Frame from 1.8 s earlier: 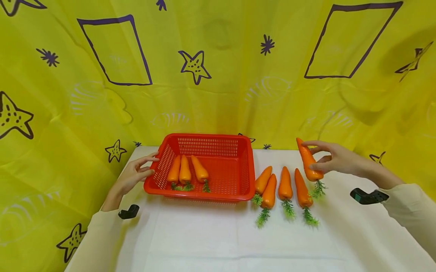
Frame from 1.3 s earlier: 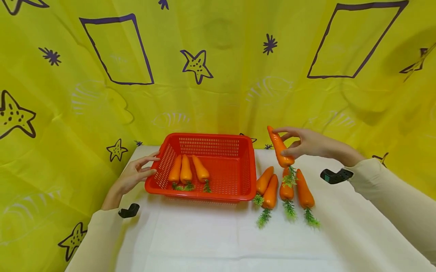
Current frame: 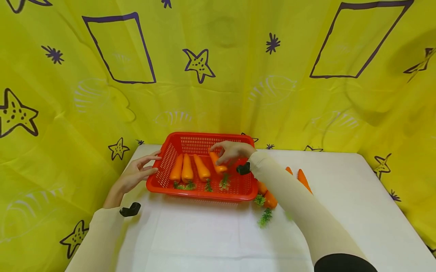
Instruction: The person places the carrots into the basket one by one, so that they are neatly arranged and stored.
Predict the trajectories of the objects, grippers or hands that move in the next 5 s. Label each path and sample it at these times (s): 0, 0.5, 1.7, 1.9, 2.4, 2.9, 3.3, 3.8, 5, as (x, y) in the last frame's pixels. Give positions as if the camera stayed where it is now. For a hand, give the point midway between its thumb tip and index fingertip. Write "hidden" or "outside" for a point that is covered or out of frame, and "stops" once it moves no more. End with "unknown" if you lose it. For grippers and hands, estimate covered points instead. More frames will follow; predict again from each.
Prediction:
orange toy carrot: (217, 162) (210, 169) stops
right hand: (215, 158) (207, 164) (207, 167) (207, 166) (215, 161) (230, 152) (258, 148) (296, 154) (308, 176)

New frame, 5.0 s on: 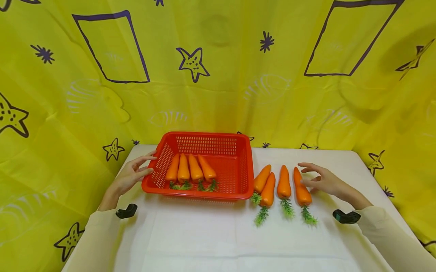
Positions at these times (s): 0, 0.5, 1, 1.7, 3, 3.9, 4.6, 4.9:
orange toy carrot: (301, 188) (301, 188) (300, 188) (300, 188) (304, 163) (255, 147) (223, 154) (219, 162)
right hand: (304, 174) (302, 181) (299, 182) (299, 183) (305, 158) (254, 140) (221, 150) (217, 157)

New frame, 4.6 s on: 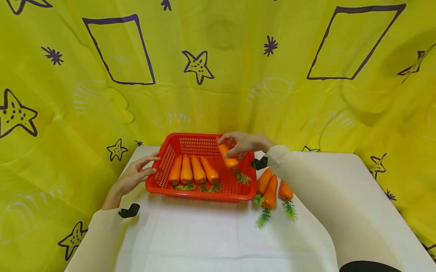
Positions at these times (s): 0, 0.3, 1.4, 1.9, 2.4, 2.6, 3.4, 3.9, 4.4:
orange toy carrot: (228, 154) (223, 163) (221, 171) stops
right hand: (225, 151) (219, 158) (217, 167) (217, 167) (218, 163) (220, 159) (253, 150) (272, 157) (287, 169)

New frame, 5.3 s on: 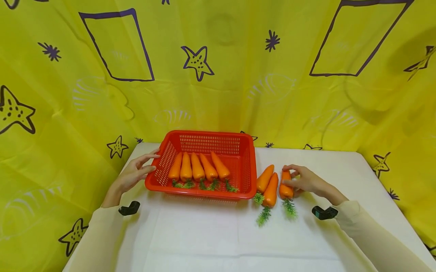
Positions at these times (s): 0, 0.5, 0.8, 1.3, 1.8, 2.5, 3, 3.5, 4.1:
orange toy carrot: (286, 184) (286, 185) (286, 186) (294, 177) (296, 161) (254, 150) (210, 153) (186, 160) (178, 165)
right hand: (285, 178) (284, 179) (284, 180) (289, 171) (291, 156) (250, 144) (207, 149) (184, 155) (179, 158)

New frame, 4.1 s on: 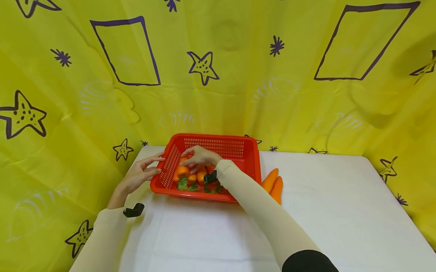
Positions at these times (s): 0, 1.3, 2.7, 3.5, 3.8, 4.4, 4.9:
orange toy carrot: (277, 190) (277, 190) (277, 190) (279, 197) (278, 197) (283, 196) (293, 190)
right hand: (183, 161) (198, 156) (279, 169) (277, 187) (276, 189) (278, 191) (287, 184)

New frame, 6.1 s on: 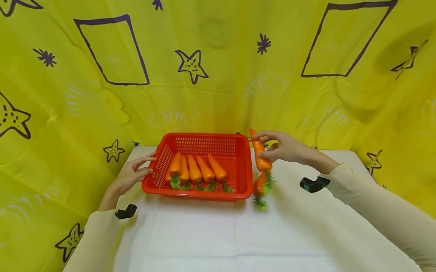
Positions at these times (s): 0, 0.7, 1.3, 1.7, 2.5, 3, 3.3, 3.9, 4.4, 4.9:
orange toy carrot: (261, 153) (206, 148) (191, 159) (189, 163) stops
right hand: (259, 149) (204, 143) (189, 152) (186, 157) (187, 160) (193, 151) (207, 146) (252, 153) (278, 166) (275, 169)

